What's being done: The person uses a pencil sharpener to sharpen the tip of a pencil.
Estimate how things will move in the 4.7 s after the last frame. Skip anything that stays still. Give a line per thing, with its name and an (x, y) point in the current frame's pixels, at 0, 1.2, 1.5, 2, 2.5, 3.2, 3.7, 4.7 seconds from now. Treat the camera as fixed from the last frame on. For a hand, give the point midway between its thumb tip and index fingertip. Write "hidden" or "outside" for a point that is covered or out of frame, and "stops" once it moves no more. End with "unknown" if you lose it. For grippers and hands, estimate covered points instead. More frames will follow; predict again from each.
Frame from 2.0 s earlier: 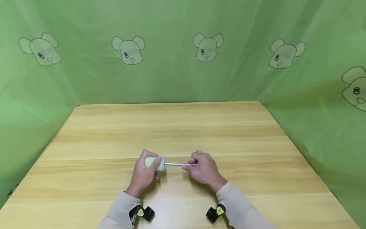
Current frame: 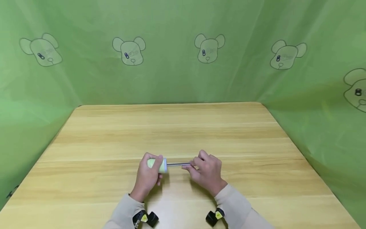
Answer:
green and blue pencil sharpener: (157, 165) (162, 165) (161, 166) (146, 158) (150, 158) (152, 158) (154, 161) (155, 162)
dark striped pencil: (185, 165) (189, 164) (188, 164) (198, 154) (200, 152) (209, 161) (212, 165) (217, 166)
left hand: (171, 157) (178, 165) (181, 165) (167, 157) (170, 156) (165, 157) stops
right hand: (197, 164) (192, 164) (191, 163) (203, 155) (207, 153) (216, 154) (219, 160) (223, 162)

